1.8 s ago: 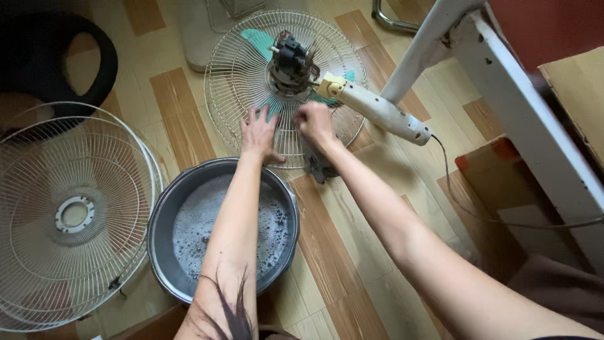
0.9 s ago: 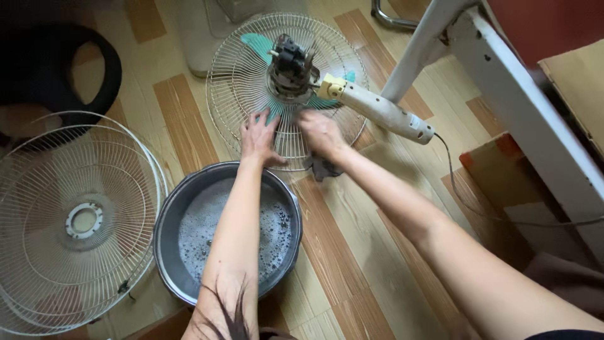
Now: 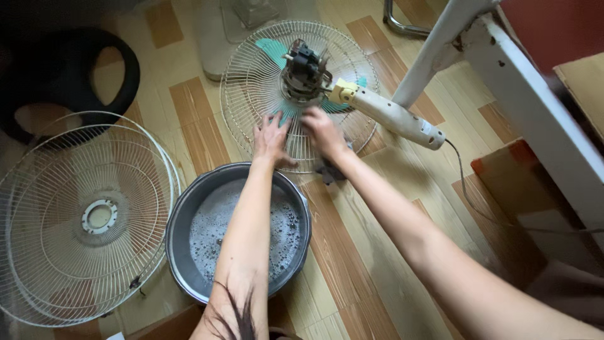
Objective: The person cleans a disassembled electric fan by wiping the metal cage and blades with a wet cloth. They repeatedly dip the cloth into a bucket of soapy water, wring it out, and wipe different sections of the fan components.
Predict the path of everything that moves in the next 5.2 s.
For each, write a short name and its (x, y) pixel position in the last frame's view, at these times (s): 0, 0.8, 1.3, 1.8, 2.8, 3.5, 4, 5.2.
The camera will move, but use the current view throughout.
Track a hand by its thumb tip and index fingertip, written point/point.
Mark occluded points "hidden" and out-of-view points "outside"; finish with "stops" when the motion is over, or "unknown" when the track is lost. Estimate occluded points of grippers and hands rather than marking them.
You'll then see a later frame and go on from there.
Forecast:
gray cleaning cloth: (331, 167) (330, 164) (323, 167) (323, 168) (319, 165) (325, 160) (327, 160) (351, 160)
left hand: (293, 166)/(289, 115) (295, 167)/(288, 117) (294, 165)/(287, 114) (292, 165)/(283, 114) (294, 164)/(279, 103) (296, 166)/(279, 104) (292, 164)/(279, 103) (327, 151)/(323, 120)
right hand: (304, 126)/(301, 118) (305, 144)/(301, 143) (309, 129)/(307, 128) (303, 127)/(301, 125) (294, 126)/(290, 124) (331, 124)/(328, 121) (339, 124)/(335, 120) (363, 134)/(356, 116)

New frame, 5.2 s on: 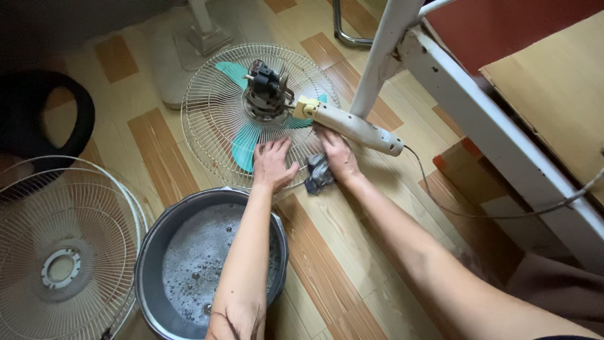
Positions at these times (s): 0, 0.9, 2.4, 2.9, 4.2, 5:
gray cleaning cloth: (319, 173) (303, 137) (323, 132) (295, 129) (297, 132) (321, 167)
left hand: (295, 166)/(287, 137) (282, 167)/(285, 133) (288, 180)/(286, 138) (281, 175)/(280, 139) (287, 178)/(283, 142) (275, 161)/(280, 139)
right hand: (327, 146)/(317, 130) (304, 149)/(312, 132) (321, 148)/(314, 131) (300, 147)/(291, 129) (299, 148)/(291, 136) (318, 183)/(319, 168)

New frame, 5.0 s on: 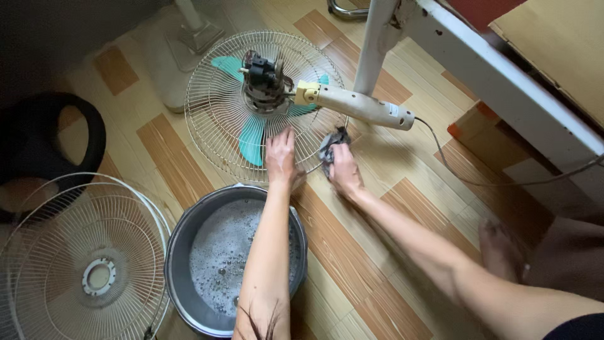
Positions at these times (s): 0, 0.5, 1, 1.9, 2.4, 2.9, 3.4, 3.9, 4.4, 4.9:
gray cleaning cloth: (333, 148) (310, 144) (296, 132) (280, 140) (276, 147) (296, 153) (319, 145) (306, 138) (288, 123) (290, 110)
fan head with wire cage and teal blades: (266, 96) (266, 96) (266, 96) (266, 96) (263, 97) (262, 98) (263, 99) (249, 74) (215, 47) (179, 28)
left hand: (287, 147)/(289, 125) (290, 166)/(260, 124) (264, 141)/(257, 132) (265, 129)/(264, 128) (268, 127)/(272, 132) (288, 132)/(290, 139) (307, 123)/(313, 133) (297, 112)/(304, 118) (280, 83)/(281, 92) (265, 56)/(270, 69)
right hand: (332, 165)/(331, 150) (313, 152)/(306, 143) (294, 150)/(286, 140) (278, 140)/(282, 125) (319, 116)/(327, 88) (311, 124)/(318, 106) (316, 112)/(314, 112) (308, 108)/(308, 109) (287, 91)/(295, 90) (281, 65)/(289, 58)

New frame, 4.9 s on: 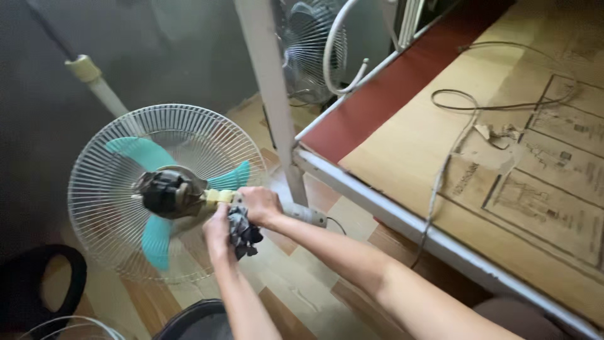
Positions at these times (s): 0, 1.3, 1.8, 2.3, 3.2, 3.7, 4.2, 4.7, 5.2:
gray cleaning cloth: (243, 232) (272, 263) (425, 245) (540, 241) (525, 205) (527, 187) (513, 177) (522, 210) (503, 209)
fan head with wire cage and teal blades: (174, 194) (186, 166) (328, 140) (438, 160) (458, 172) (450, 169) (447, 160) (503, 150) (503, 150)
left hand: (226, 201)/(230, 207) (264, 209)/(265, 219) (422, 183)/(402, 193) (534, 181)/(518, 185) (513, 162)/(507, 169) (511, 154)/(509, 164) (500, 141)/(493, 156) (484, 173)/(488, 177) (343, 203)/(333, 191)
right hand: (235, 206)/(240, 201) (279, 219)/(286, 212) (449, 200)/(443, 194) (591, 195)/(578, 192) (549, 165)/(533, 157) (512, 158)/(498, 148) (509, 148)/(491, 133) (557, 172)/(535, 157) (505, 212)/(488, 190)

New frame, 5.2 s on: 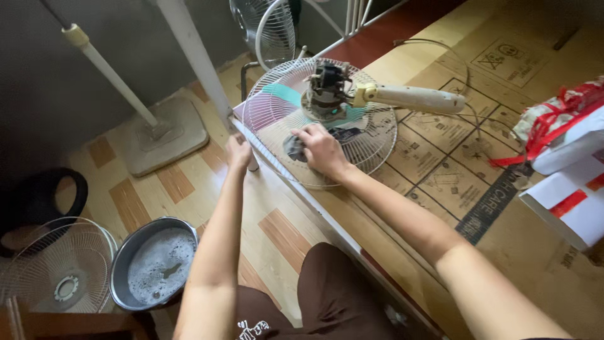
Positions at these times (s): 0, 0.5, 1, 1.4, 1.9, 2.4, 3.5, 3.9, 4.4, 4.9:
gray cleaning cloth: (304, 144) (294, 138) (279, 139) (267, 120) (287, 132) (252, 137) (291, 148) (278, 162) (272, 165) (283, 172)
left hand: (248, 140)/(243, 131) (259, 148)/(262, 145) (261, 152)/(263, 146) (260, 158)/(261, 147) (262, 150)/(264, 146) (260, 149)/(258, 142) (259, 143)/(261, 138) (270, 161)/(271, 156) (279, 167)/(280, 159) (283, 173)/(280, 164)
right hand: (308, 147)/(293, 132) (257, 149)/(253, 141) (246, 140)/(240, 137) (236, 114)/(236, 115) (274, 149)/(268, 146) (241, 136)/(237, 126) (276, 178)/(275, 178) (251, 152)/(247, 143) (252, 155)/(249, 153) (279, 167)/(273, 166)

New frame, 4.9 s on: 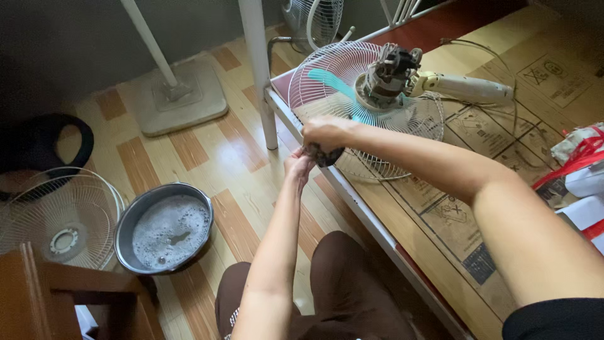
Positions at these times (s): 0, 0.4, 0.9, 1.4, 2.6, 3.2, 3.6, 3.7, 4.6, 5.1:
gray cleaning cloth: (323, 153) (309, 140) (308, 126) (383, 134) (350, 109) (341, 110) (312, 67) (325, 53) (313, 59) hidden
left hand: (314, 155)/(312, 145) (310, 153)/(311, 145) (309, 156)/(308, 145) (304, 132)/(291, 124) (306, 113)/(296, 120) (307, 110)/(298, 117) (309, 114)/(299, 121) (309, 114)/(299, 121) (312, 115)/(299, 124) (313, 117)/(297, 123)
right hand: (320, 147)/(314, 145) (292, 114)/(287, 112) (310, 115)/(304, 106) (379, 138)/(390, 108) (362, 113)/(351, 107) (345, 112)/(336, 106) (314, 63)/(308, 62) (322, 48)/(316, 47) (323, 60)/(312, 57) (323, 87)/(320, 85)

